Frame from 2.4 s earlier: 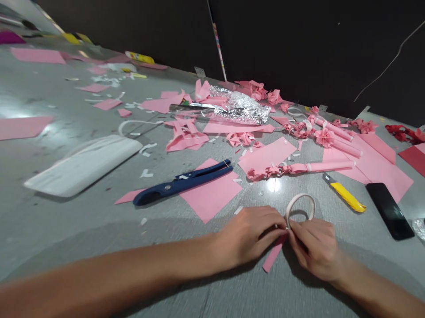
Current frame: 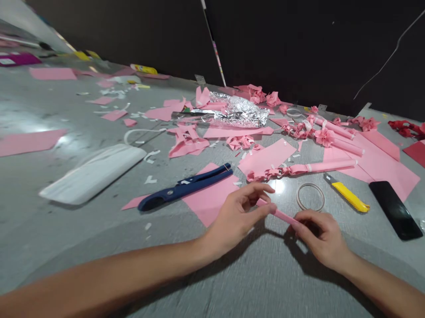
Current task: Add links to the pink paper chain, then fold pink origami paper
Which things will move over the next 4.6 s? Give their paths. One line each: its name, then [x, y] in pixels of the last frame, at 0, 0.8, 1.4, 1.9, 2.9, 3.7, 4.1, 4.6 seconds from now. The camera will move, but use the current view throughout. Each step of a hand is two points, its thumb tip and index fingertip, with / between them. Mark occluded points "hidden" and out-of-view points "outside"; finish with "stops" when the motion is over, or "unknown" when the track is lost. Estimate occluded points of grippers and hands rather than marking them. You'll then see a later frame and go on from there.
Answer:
narrow pink paper strip: [279, 213] [274, 223] [275, 228] [277, 228] [274, 231] [275, 224] [284, 228] [274, 212]
left hand: [277, 206]/[274, 197] [287, 220]/[282, 229] [287, 226]/[286, 232] [289, 228]/[293, 232] [285, 229]/[283, 239] [284, 222]/[282, 229] [281, 222]/[282, 232] [274, 227]/[278, 229]
right hand: [291, 225]/[290, 230] [295, 220]/[294, 230] [291, 219]/[289, 226] [292, 222]/[286, 227] [288, 227]/[288, 234] [289, 227]/[288, 238] [288, 229]/[288, 245] [284, 227]/[288, 244]

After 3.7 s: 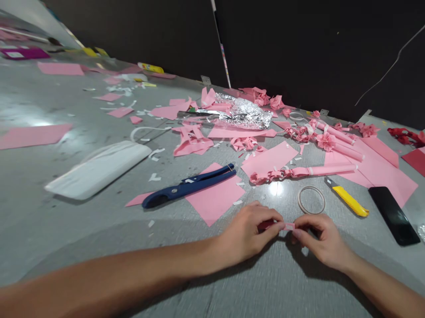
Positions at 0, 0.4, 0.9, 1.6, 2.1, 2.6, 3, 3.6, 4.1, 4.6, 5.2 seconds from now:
narrow pink paper strip: [276, 225] [285, 229] [276, 213] [284, 211] [286, 212] [284, 212] [281, 209] [282, 208] [286, 240] [302, 218] [288, 253]
left hand: [285, 224]/[283, 231] [282, 224]/[283, 233] [277, 228]/[281, 230] [284, 228]/[285, 233] [283, 230]/[284, 237] [282, 227]/[284, 235] [276, 214]/[277, 221] [281, 209]/[281, 218] [269, 248]/[291, 241] [285, 229]/[286, 236] [285, 232]/[281, 239]
right hand: [291, 229]/[289, 240] [289, 231]/[289, 247] [286, 228]/[289, 245] [285, 233]/[278, 250] [285, 235]/[283, 253] [285, 233]/[280, 250] [286, 231]/[279, 246] [288, 229]/[281, 240] [281, 249]/[280, 255] [295, 223]/[291, 230] [281, 241]/[284, 250]

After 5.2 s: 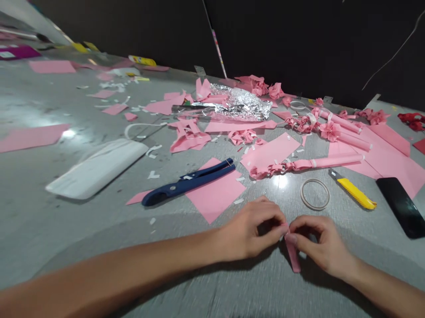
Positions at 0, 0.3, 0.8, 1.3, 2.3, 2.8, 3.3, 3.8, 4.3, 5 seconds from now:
narrow pink paper strip: [292, 248] [293, 246] [287, 249] [291, 248] [290, 246] [298, 233] [304, 219] [305, 231] [294, 238] [287, 241]
left hand: [288, 228]/[284, 234] [284, 226]/[283, 228] [285, 229]/[287, 228] [289, 229]/[291, 234] [282, 226]/[285, 233] [266, 193]/[256, 214] [291, 227]/[293, 225] [290, 229]/[289, 228] [295, 226]/[287, 238] [293, 222]/[285, 235]
right hand: [284, 236]/[287, 246] [287, 230]/[289, 240] [287, 230]/[286, 242] [290, 233]/[289, 244] [288, 231]/[288, 245] [297, 218]/[296, 227] [303, 221]/[303, 221] [299, 230]/[301, 231] [297, 239]/[292, 246] [293, 246]/[285, 252]

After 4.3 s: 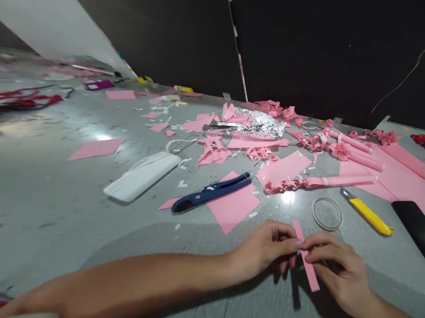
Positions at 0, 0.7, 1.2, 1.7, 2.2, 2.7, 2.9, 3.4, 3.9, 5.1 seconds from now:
narrow pink paper strip: [306, 256] [300, 259] [298, 256] [311, 240] [323, 228] [331, 245] [329, 235] [320, 233] [312, 227] [304, 230]
pink paper chain with tube handle: [313, 183] [313, 183] [313, 183] [313, 183] [313, 182] [313, 191] [310, 195] [307, 198] stops
left hand: [308, 243]/[299, 257] [306, 239]/[297, 252] [305, 237]/[299, 260] [304, 236]/[306, 234] [274, 193]/[271, 179] [289, 216]/[292, 202] [296, 235]/[299, 215] [300, 244]/[303, 222] [302, 240]/[303, 221] [302, 245]/[306, 225]
right hand: [309, 258]/[305, 264] [305, 265]/[298, 270] [292, 251]/[298, 248] [309, 235]/[308, 240] [322, 230]/[322, 231] [328, 245]/[328, 243] [328, 238]/[329, 239] [317, 235]/[319, 235] [306, 229]/[308, 232] [314, 235]/[313, 230]

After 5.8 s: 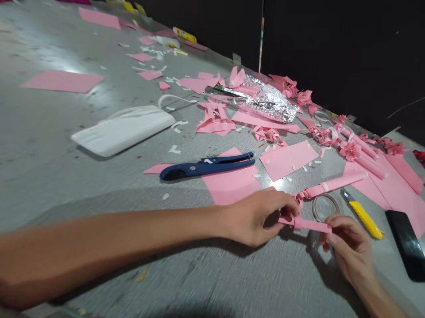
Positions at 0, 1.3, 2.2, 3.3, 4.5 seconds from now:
narrow pink paper strip: [307, 224] [311, 263] [308, 251] stops
pink paper chain with tube handle: [309, 193] [312, 220] stops
left hand: [281, 225]/[296, 222] [305, 263]/[297, 260] [306, 230]/[298, 248] [292, 250]/[305, 238] [292, 255]/[312, 252]
right hand: [328, 235]/[330, 228] [313, 265]/[314, 262] [304, 256]/[305, 254] [304, 259]/[303, 257] [303, 261]/[299, 262]

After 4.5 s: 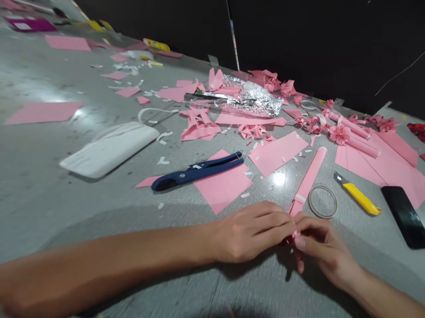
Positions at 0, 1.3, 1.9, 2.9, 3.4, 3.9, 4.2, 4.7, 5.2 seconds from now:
narrow pink paper strip: [296, 235] [296, 230] [293, 211] hidden hidden hidden hidden hidden hidden
pink paper chain with tube handle: [297, 207] [298, 208] [303, 199] [311, 193] [312, 188] [312, 187] stops
left hand: [280, 241]/[300, 235] [300, 235]/[298, 235] [290, 209]/[286, 206] [276, 223]/[275, 208] [272, 211]/[285, 201] [265, 184]/[276, 181] [268, 180]/[276, 179] stops
right hand: [294, 245]/[291, 246] [296, 234]/[295, 247] [308, 211]/[295, 197] [324, 202]/[312, 189] [321, 199]/[312, 184] [310, 206]/[301, 187] [299, 212]/[293, 192] [285, 224]/[281, 197] [277, 237]/[271, 208]

